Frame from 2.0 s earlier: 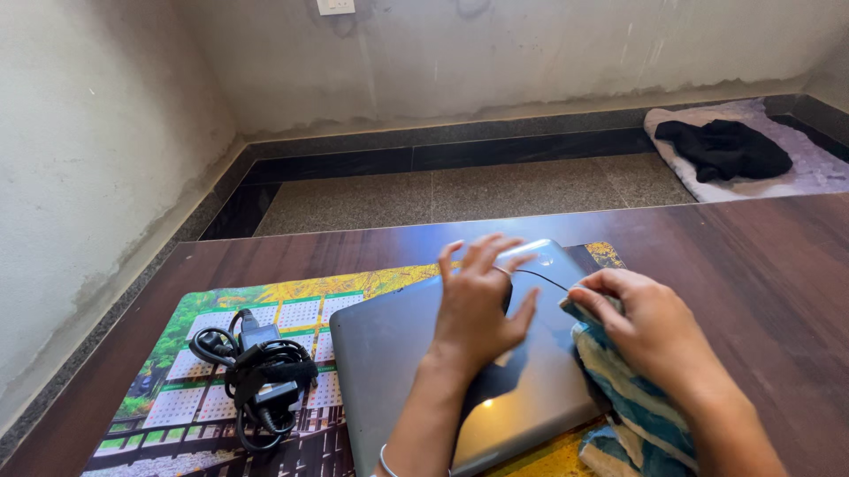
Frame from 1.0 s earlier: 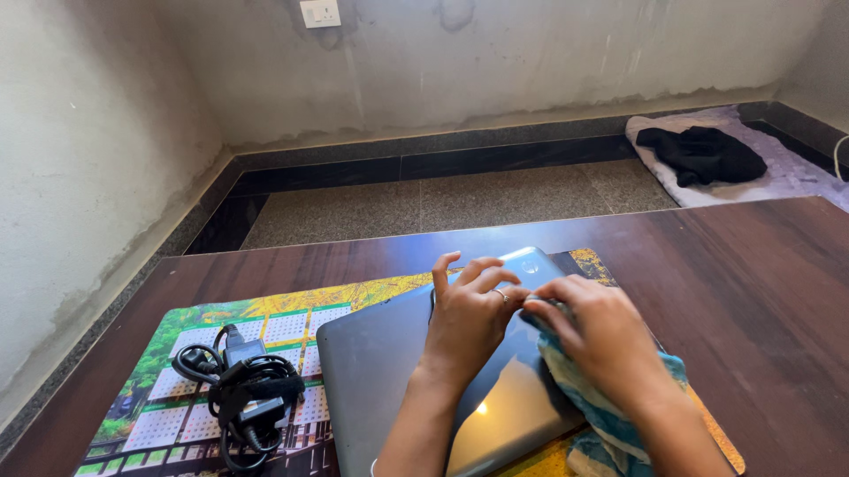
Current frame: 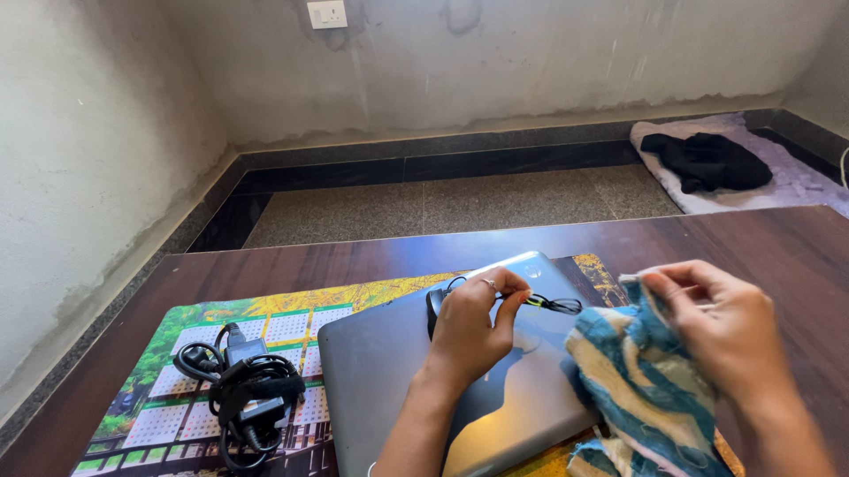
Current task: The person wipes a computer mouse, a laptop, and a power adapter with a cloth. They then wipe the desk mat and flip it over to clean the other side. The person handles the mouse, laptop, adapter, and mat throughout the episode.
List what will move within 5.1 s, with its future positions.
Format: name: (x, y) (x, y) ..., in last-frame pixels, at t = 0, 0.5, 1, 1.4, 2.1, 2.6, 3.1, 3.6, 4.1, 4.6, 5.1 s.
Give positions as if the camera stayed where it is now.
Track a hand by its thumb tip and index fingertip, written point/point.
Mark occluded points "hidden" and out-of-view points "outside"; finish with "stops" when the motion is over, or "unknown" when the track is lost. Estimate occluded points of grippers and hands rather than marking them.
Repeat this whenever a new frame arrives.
black wired computer mouse: (444, 310) (443, 310) (442, 313) (439, 315) (437, 314) (435, 311) (455, 299) (456, 305) (464, 318) (462, 323) (462, 329)
blue and white striped cloth: (643, 384) (589, 411) (585, 396) (573, 397) (582, 378) (583, 386) (570, 372) (549, 372) (565, 393) (590, 389) (596, 382)
left hand: (521, 295)/(521, 293) (525, 290)/(527, 292) (541, 302)/(540, 288) (507, 281)/(520, 271) (529, 313)/(536, 303) (538, 322)/(545, 315) (491, 267)/(487, 255) (473, 261)/(471, 252) (504, 281)/(479, 276) (473, 263)/(458, 257) (442, 265)/(408, 255)
right hand: (651, 280)/(649, 277) (546, 290)/(534, 297) (547, 284)/(550, 270) (525, 310)/(516, 287) (601, 264)/(606, 253) (577, 278)/(582, 264) (551, 284)/(538, 266) (523, 293)/(515, 283) (526, 296)/(514, 302) (552, 317)/(557, 315) (565, 288)/(565, 292)

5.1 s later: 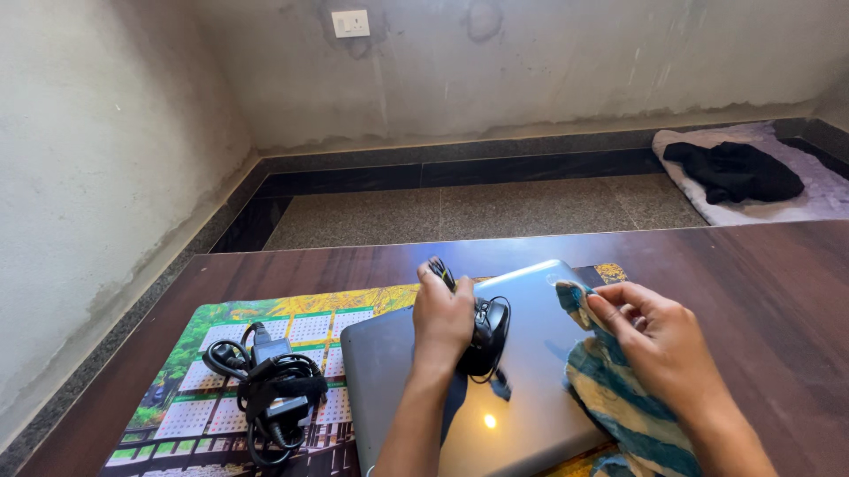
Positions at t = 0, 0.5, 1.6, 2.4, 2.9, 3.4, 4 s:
black wired computer mouse: (484, 337) (498, 330) (523, 317) (539, 363) (502, 333) (518, 337) (535, 338)
blue and white striped cloth: (621, 395) (619, 408) (651, 410) (610, 398) (631, 410) (649, 408) (626, 424)
left hand: (466, 272)/(432, 261) (517, 352)/(451, 288) (503, 293)/(530, 298) (546, 345)/(533, 303) (498, 281)/(498, 271) (508, 286)/(519, 252) (516, 275)/(564, 282)
right hand: (590, 299)/(590, 303) (581, 301)/(580, 303) (528, 308)/(532, 293) (584, 292)/(584, 287) (522, 325)/(514, 309) (538, 304)/(539, 286) (543, 299)/(544, 289)

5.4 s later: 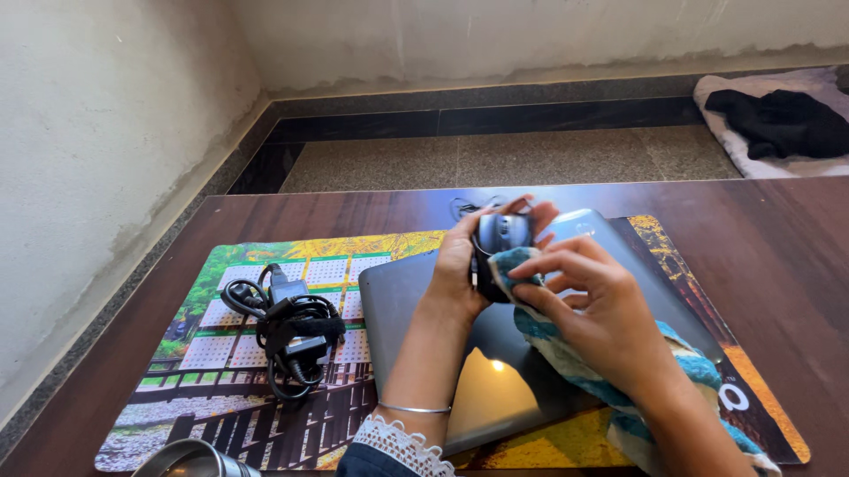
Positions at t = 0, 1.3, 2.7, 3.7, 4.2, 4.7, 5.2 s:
black wired computer mouse: (503, 252) (496, 266) (563, 309) stops
blue and white striped cloth: (624, 371) (636, 368) (823, 422) (767, 421) outside outside outside
left hand: (487, 205)/(530, 197) (468, 230)/(503, 223) (534, 237)/(490, 215) (574, 246)/(559, 231) (566, 242)/(561, 233) (557, 247)/(553, 236) (555, 243)/(552, 237)
right hand: (517, 290)/(516, 272) (519, 292)/(510, 262) outside (742, 306)/(741, 268) outside (801, 438)/(786, 379) outside

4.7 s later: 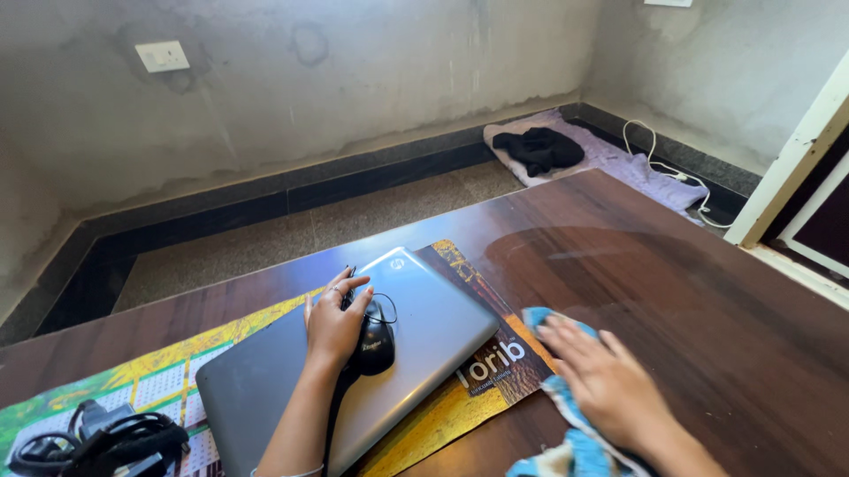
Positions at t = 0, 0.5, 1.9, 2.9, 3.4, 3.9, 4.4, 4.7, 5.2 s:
blue and white striped cloth: (581, 431) (669, 377) (714, 438) (604, 413) (739, 403) (648, 408) (751, 417) outside outside
right hand: (564, 367)/(547, 329) (680, 319)/(688, 291) (685, 330)/(710, 306) (553, 302)/(552, 277) (803, 314)/(836, 306) (660, 278)/(681, 260) outside (685, 374)/(704, 340) (809, 401)/(840, 375)

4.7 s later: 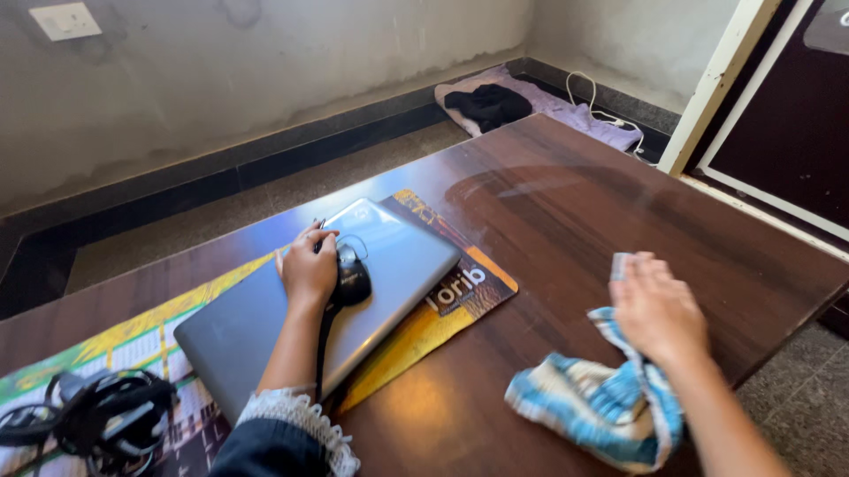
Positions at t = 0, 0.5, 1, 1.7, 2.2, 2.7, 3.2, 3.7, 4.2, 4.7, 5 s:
black wired computer mouse: (350, 278) (350, 278) (350, 278) (350, 278) (350, 278) (350, 278) (350, 278) (350, 278) (367, 284) (474, 250) (549, 217)
blue and white striped cloth: (608, 400) (715, 397) (689, 269) (587, 204) (613, 204) (603, 254) (596, 282) (554, 296) (560, 298) (627, 284) (703, 273)
grey HP laptop: (318, 305) (318, 305) (318, 305) (318, 305) (318, 305) (318, 305) (323, 309) (320, 312) (351, 308) (460, 264) (531, 234)
left hand: (326, 240)/(333, 238) (327, 239)/(334, 235) (326, 239)/(334, 238) (335, 240)/(343, 234) (339, 232)/(345, 232) (341, 232)/(344, 235) (252, 280)/(225, 274) (222, 333)/(167, 344) (220, 308)/(196, 320) (347, 238)/(328, 241) (430, 191)/(413, 196)
right hand: (616, 282)/(632, 255) (709, 292)/(731, 271) (613, 218)/(617, 195) (503, 148)/(509, 140) (608, 163)/(632, 150) (485, 229)/(478, 205) (515, 236)/(499, 223) (425, 250)/(447, 256) (457, 262)/(473, 275) (566, 255)/(577, 274) (643, 240)/(652, 260)

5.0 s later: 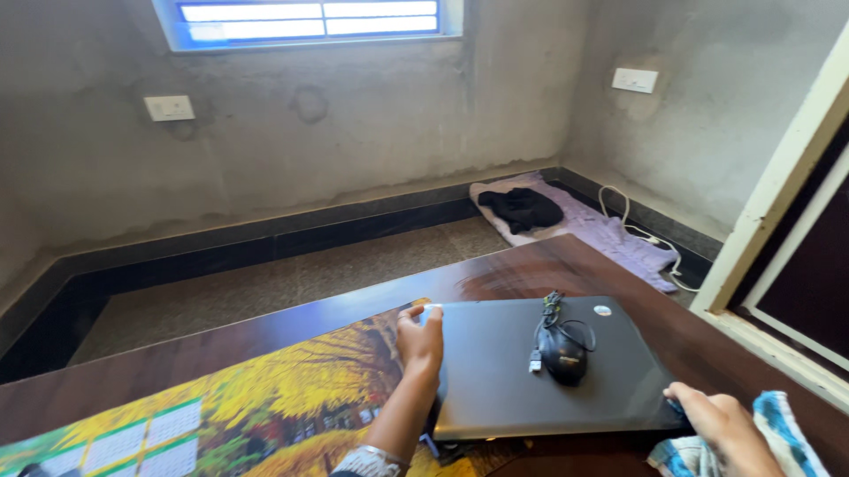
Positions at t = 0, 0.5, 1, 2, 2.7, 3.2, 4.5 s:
black wired computer mouse: (564, 354) (619, 333) (605, 327) (605, 327) hidden hidden hidden
blue and white striped cloth: (749, 448) (760, 421) (700, 440) (563, 415) outside (426, 476) (421, 463)
grey HP laptop: (544, 367) (603, 345) (583, 340) (492, 341) stops
black power adapter with coiled cable: outside outside outside outside outside outside (154, 421)
left hand: (437, 310)/(420, 308) (509, 255)/(504, 262) (479, 289)/(466, 288) (274, 370)/(269, 355) outside (142, 474)/(130, 457) (186, 461)/(92, 449)
right hand: (674, 391)/(686, 416) (723, 430)/(724, 407) (669, 368)/(657, 367) (534, 328)/(543, 323) (270, 440)/(272, 431) (314, 405)/(314, 399) (319, 410)/(313, 411)

